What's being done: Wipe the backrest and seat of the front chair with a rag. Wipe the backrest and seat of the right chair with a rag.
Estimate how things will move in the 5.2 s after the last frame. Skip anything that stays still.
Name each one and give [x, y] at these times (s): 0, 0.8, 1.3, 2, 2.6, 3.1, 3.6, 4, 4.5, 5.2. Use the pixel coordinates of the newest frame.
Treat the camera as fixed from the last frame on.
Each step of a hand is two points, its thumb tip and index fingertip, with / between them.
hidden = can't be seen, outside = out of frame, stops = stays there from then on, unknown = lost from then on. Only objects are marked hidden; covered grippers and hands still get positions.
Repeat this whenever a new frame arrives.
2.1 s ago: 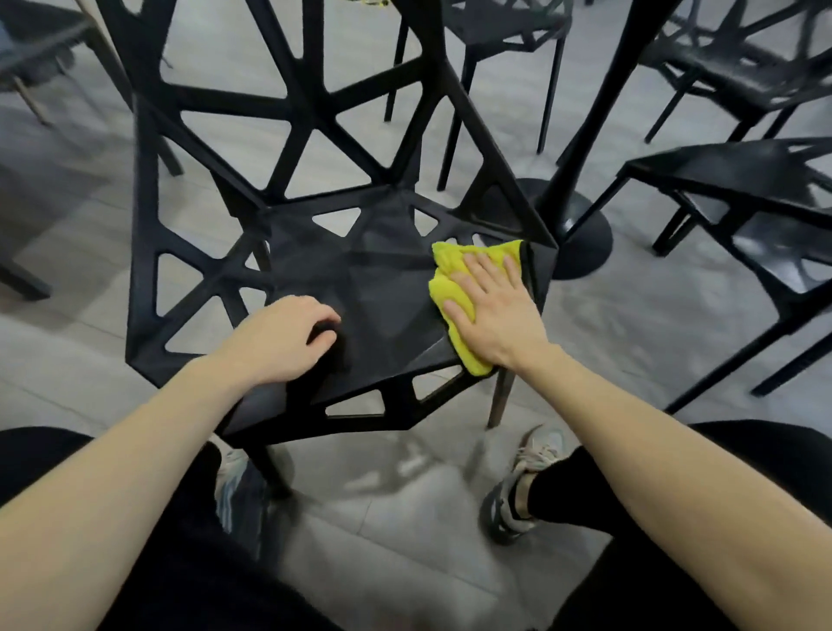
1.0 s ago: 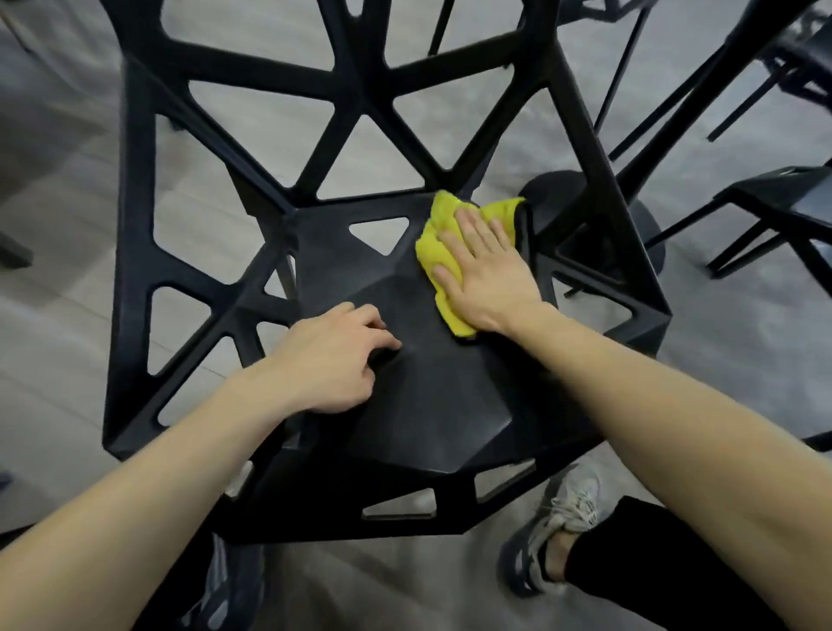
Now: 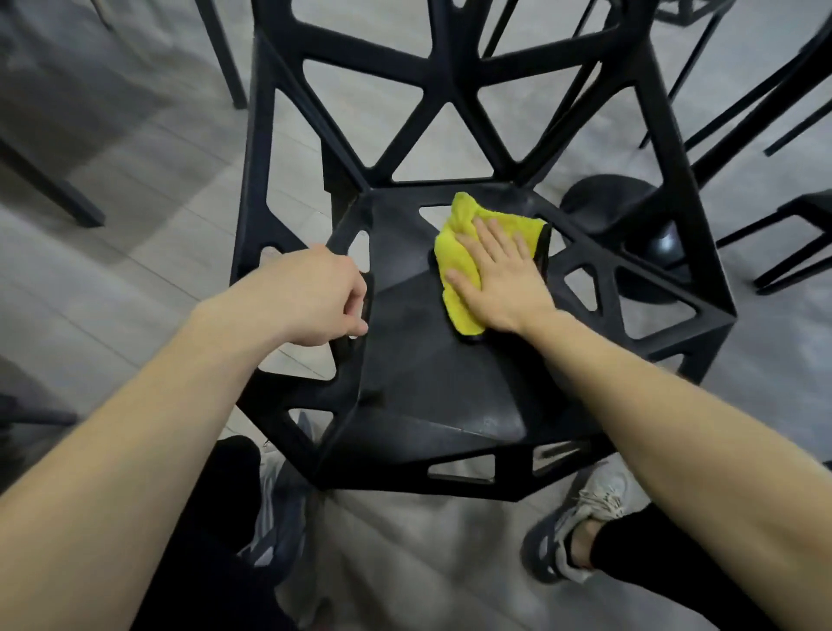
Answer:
yellow rag: [465, 247] [419, 402] [583, 298] [560, 287] [710, 388] [811, 370] outside outside outside outside
black lattice chair: [435, 247] [439, 241] [464, 195] [418, 165] [437, 157] [462, 106] [516, 104] stops
black lattice chair: [813, 219] [813, 219] [813, 219] [813, 219] [813, 219] [813, 219] [813, 219] [813, 219] outside outside
left hand: [361, 322]/[339, 324] [325, 431]/[293, 384] [473, 405]/[471, 327] [452, 316]/[385, 257] [571, 317]/[466, 272] [674, 196]/[581, 207] outside outside outside outside
right hand: [448, 272]/[460, 236] [399, 463]/[419, 398] [554, 319]/[576, 292] [543, 309]/[550, 287] [728, 343]/[727, 331] [824, 320]/outside outside outside outside outside

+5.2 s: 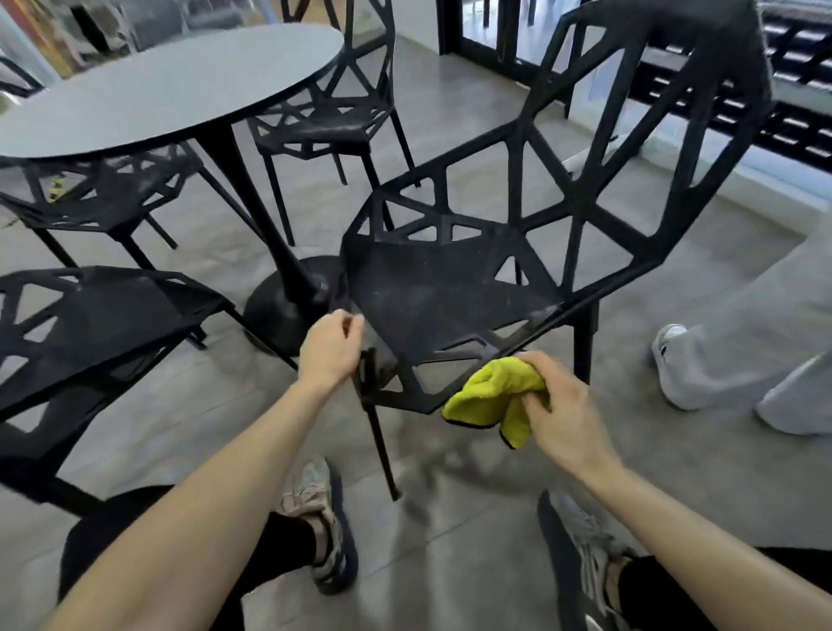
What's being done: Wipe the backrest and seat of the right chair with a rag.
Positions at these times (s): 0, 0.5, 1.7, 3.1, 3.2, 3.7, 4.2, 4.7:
yellow rag: [497, 397] [456, 388] [446, 421] [506, 384] [543, 377] [573, 351] [463, 355] [424, 300]
black lattice chair: [501, 280] [495, 288] [473, 311] [421, 403] [421, 403] [409, 359] [323, 387] [326, 379]
left hand: [361, 315]/[357, 331] [348, 326]/[355, 341] [386, 504]/[395, 506] [465, 333]/[462, 334] [486, 334]/[473, 324] [469, 247]/[461, 256] [378, 318]/[385, 274] [393, 266]/[378, 269]
right hand: [532, 398]/[508, 365] [493, 371]/[487, 360] [447, 383]/[447, 384] [574, 355]/[568, 361] [600, 347]/[592, 351] [580, 279]/[571, 286] [452, 297]/[442, 298] [426, 270]/[442, 304]

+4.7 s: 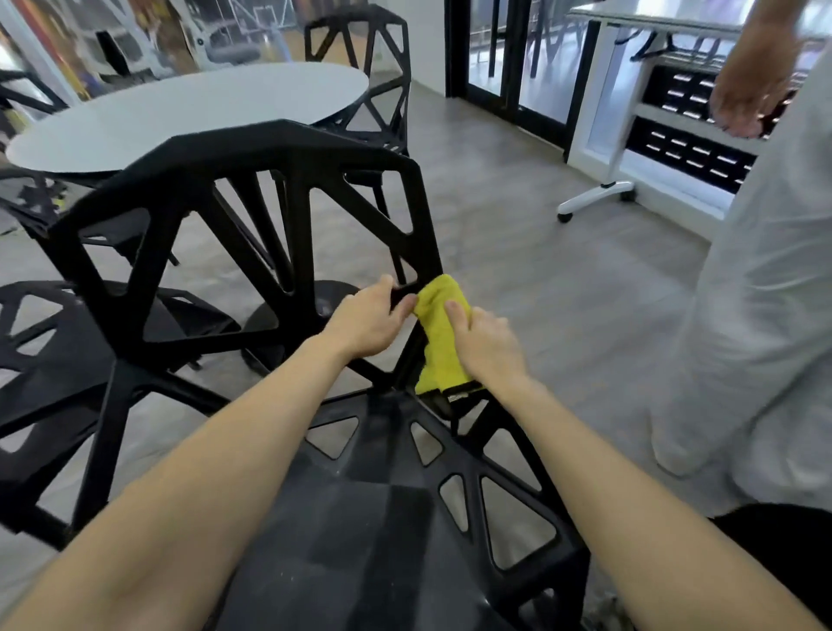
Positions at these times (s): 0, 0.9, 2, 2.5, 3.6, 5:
yellow rag: [442, 333] [472, 370] [472, 364] [543, 297] [288, 107] [239, 283]
black lattice chair: [338, 410] [336, 394] [338, 392] [340, 392] [295, 376] [289, 378]
left hand: [412, 297]/[396, 299] [400, 278]/[392, 290] [392, 274]/[374, 295] [391, 274]/[374, 295] [133, 168]/[132, 168] [81, 180]/[97, 204]
right hand: [446, 304]/[459, 338] [462, 334]/[482, 339] [474, 349]/[497, 354] [563, 242]/[553, 270] [268, 111]/[283, 101] [248, 288]/[220, 253]

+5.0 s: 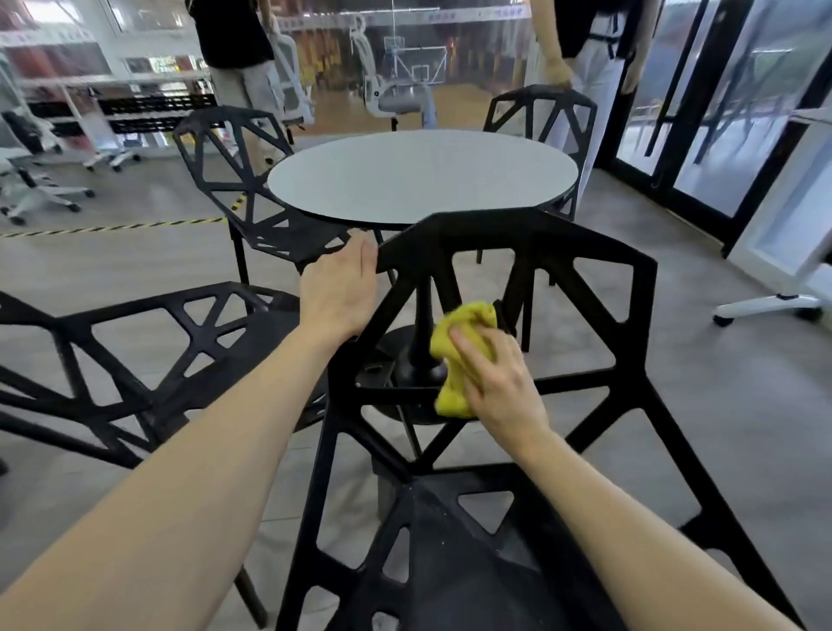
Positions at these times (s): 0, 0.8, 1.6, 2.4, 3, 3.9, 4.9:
yellow rag: [458, 354] [431, 267] [352, 301] [375, 355] [342, 293] [429, 400] [376, 323]
black lattice chair: [481, 462] [483, 475] [471, 474] [469, 484] stops
left hand: [364, 240]/[362, 258] [361, 240]/[366, 270] [320, 375]/[326, 408] [322, 391]/[338, 396] [309, 419]/[321, 408] [313, 414]/[327, 405] [315, 413]/[333, 427]
right hand: [462, 359]/[451, 322] [437, 272]/[436, 227] [359, 329]/[345, 284] [393, 367]/[369, 327] [362, 309]/[345, 264] [439, 420]/[424, 386] [382, 343]/[373, 301]

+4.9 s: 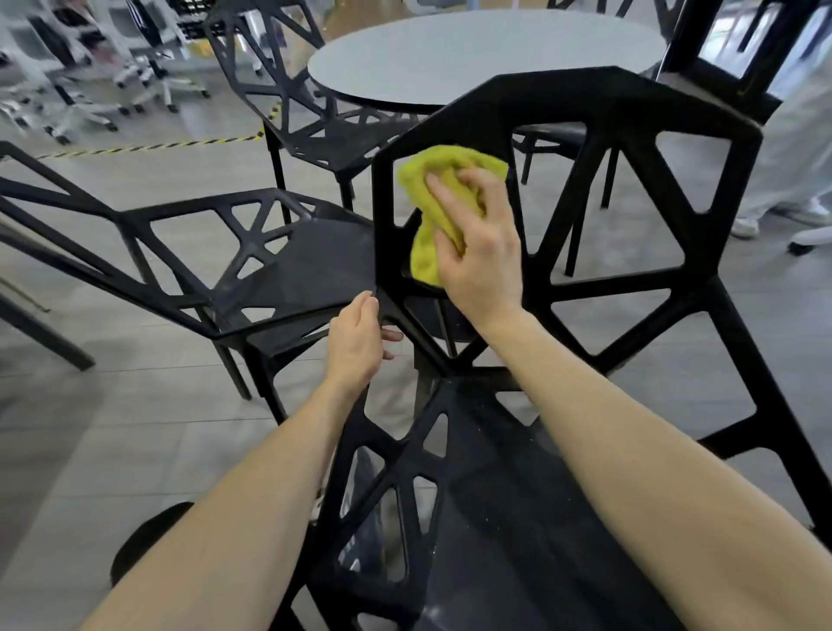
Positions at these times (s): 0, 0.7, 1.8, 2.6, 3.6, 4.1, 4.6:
yellow rag: [435, 202] [408, 258] [546, 287] [503, 329] [513, 304] [563, 171] [582, 153]
black lattice chair: [514, 375] [514, 370] [524, 375] [521, 377] [523, 373] [526, 369] [529, 368]
left hand: [368, 302]/[386, 316] [367, 302]/[387, 315] [369, 301]/[371, 293] [366, 300]/[374, 295] [461, 319]/[463, 280] [459, 316]/[464, 285] [466, 316]/[471, 278]
right hand: [441, 224]/[434, 176] [426, 275]/[397, 244] [558, 286]/[559, 251] [521, 315]/[532, 293] [531, 293]/[528, 273] [571, 180]/[578, 139] [580, 181]/[588, 129]

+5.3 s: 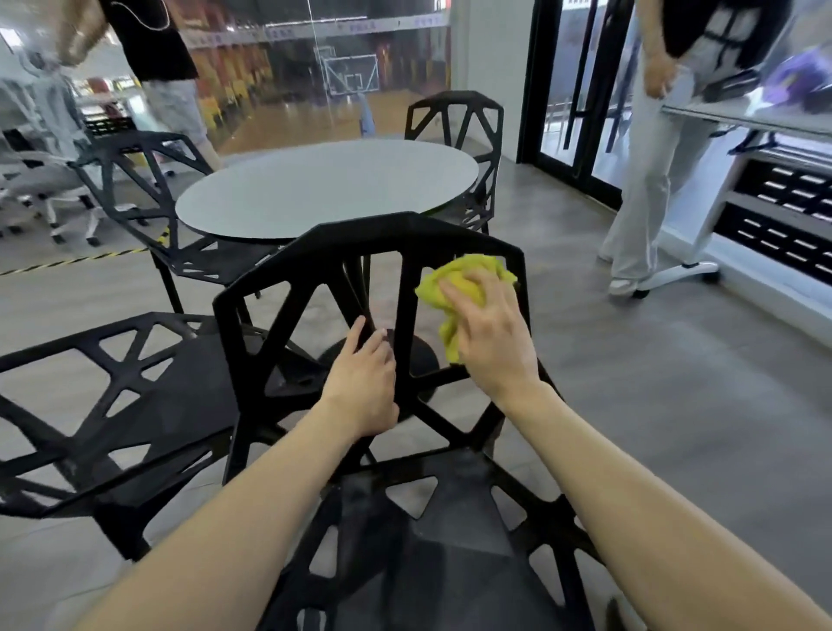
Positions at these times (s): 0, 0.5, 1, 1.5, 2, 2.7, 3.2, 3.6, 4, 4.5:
yellow rag: [458, 289] [412, 246] [462, 234] [505, 363] [497, 375] [461, 451] [444, 455] [411, 433] [358, 471] [319, 468]
left hand: [396, 393]/[385, 344] [398, 410]/[387, 346] [394, 416]/[387, 349] [383, 417]/[389, 353] [340, 453]/[341, 382] [354, 455]/[341, 382] [330, 458]/[327, 373] [306, 461]/[314, 391] [258, 486]/[241, 431] [260, 487]/[257, 447]
right hand: [464, 313]/[447, 280] [423, 268]/[404, 235] [467, 249]/[449, 217] [517, 366]/[516, 334] [523, 384]/[532, 354] [482, 437]/[483, 425] [467, 441]/[448, 422] [434, 417]/[420, 398] [373, 456]/[354, 445] [331, 461]/[310, 449]

